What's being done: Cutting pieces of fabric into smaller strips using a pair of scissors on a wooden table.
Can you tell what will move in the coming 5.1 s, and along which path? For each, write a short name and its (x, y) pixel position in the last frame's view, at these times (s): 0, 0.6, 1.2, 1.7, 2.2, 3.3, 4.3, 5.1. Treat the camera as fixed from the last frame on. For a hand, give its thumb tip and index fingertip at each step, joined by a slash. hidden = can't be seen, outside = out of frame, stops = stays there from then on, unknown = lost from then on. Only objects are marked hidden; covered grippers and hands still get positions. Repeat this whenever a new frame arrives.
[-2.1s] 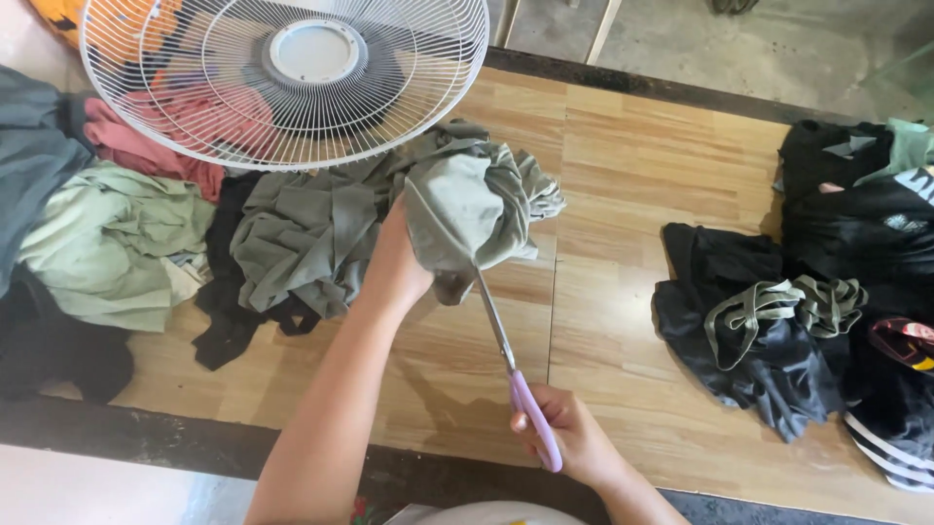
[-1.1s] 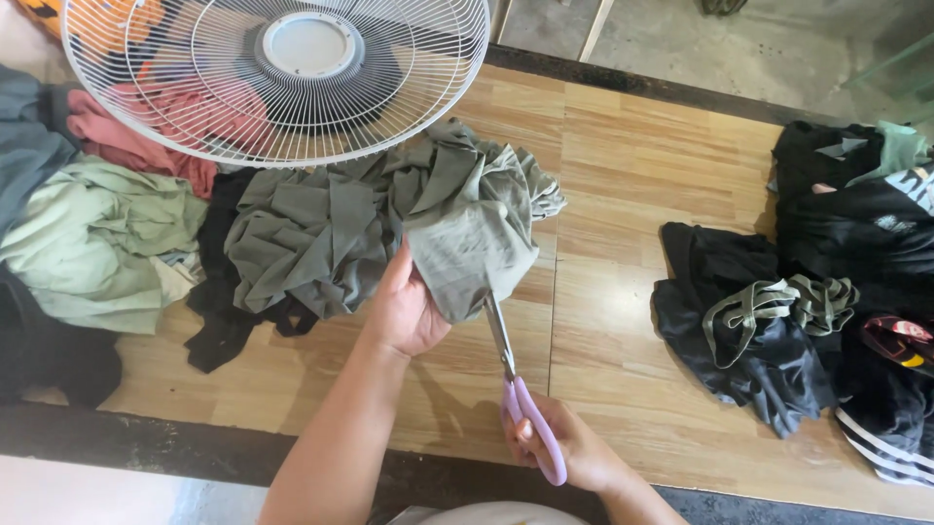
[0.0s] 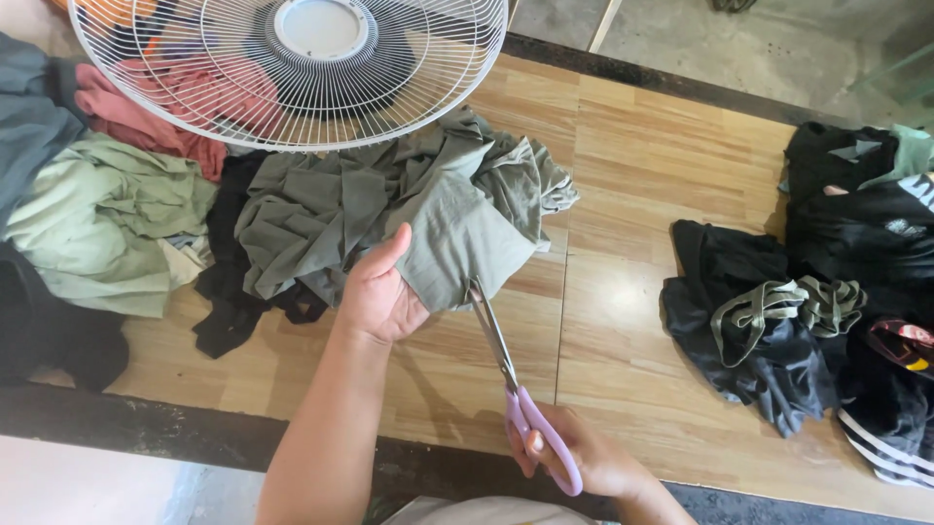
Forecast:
purple-handled scissors: (512, 386) (509, 380) (502, 372) (502, 371) (509, 361) (517, 356) (507, 377) (518, 368)
olive-gray fabric piece: (477, 219) (478, 220) (479, 231) (484, 231) (490, 241) (491, 239) (476, 237) (482, 243)
left hand: (404, 225)/(458, 216) (406, 228)/(456, 225) (420, 237)/(475, 241) (419, 238)/(473, 244) (441, 257)/(491, 271) (503, 314)/(499, 256) (433, 230)/(452, 224) (439, 237)/(483, 234)
right hand: (532, 434)/(513, 442) (527, 435)/(515, 440) (517, 429)/(504, 434) (506, 422)/(505, 437) (526, 421)/(507, 433) (523, 405)/(516, 423) (511, 429)/(512, 432) (523, 420)/(519, 430)

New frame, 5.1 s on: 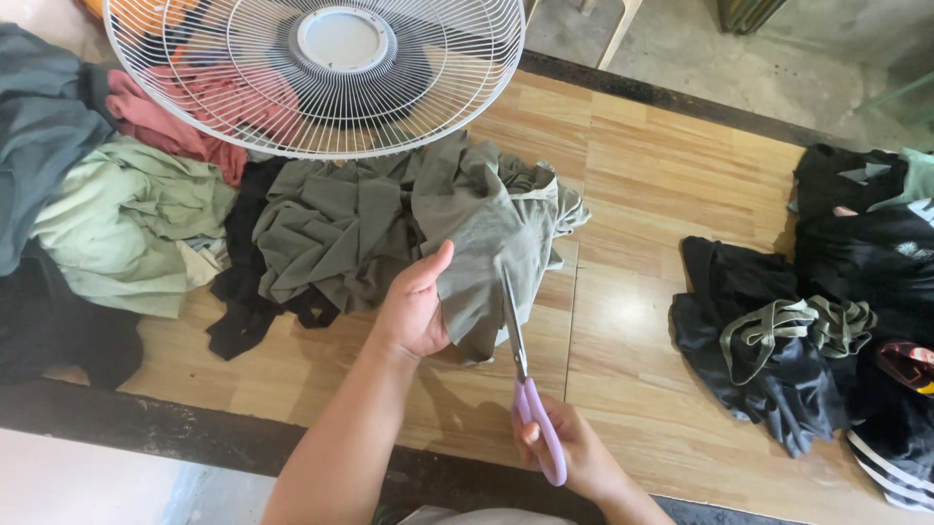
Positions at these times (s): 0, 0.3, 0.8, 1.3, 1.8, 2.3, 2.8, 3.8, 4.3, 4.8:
purple-handled scissors: (522, 373) (522, 357) (523, 360) (525, 358) (519, 367) (518, 359) (519, 362) (513, 374) (516, 358) (513, 356)
left hand: (447, 242)/(490, 240) (451, 247)/(499, 255) (465, 255)/(506, 268) (459, 253)/(505, 269) (492, 274)/(486, 239) (501, 297)/(493, 240) (493, 284)/(479, 222) (403, 216)/(445, 205) (424, 225)/(476, 227) (422, 226)/(474, 226)
right hand: (527, 426)/(522, 436) (527, 413)/(515, 417) (528, 414)/(516, 422) (532, 416)/(518, 424) (515, 416)/(523, 429) (518, 410)/(525, 426) (518, 413)/(523, 428) (511, 422)/(519, 436) (521, 407)/(520, 422) (516, 409)/(522, 429)

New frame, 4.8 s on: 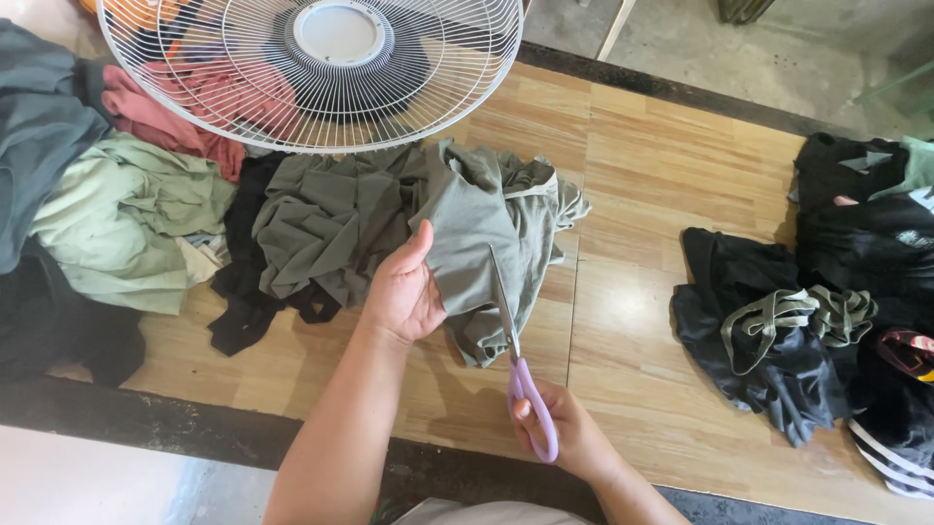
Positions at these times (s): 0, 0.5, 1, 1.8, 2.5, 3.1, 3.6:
purple-handled scissors: (515, 351) (514, 337) (523, 322) (512, 327) (506, 329) (504, 337) (490, 310)
left hand: (423, 221)/(475, 221) (435, 226)/(484, 232) (483, 301)/(503, 233) (463, 237)/(472, 223) (431, 224)/(443, 219) (430, 214)/(445, 195) (434, 219)/(455, 235)
right hand: (518, 404)/(524, 424) (522, 387)/(518, 408) (538, 371)/(523, 390) (516, 376)/(509, 394) (522, 376)/(507, 398) (518, 377)/(508, 400) (501, 349)/(492, 376)

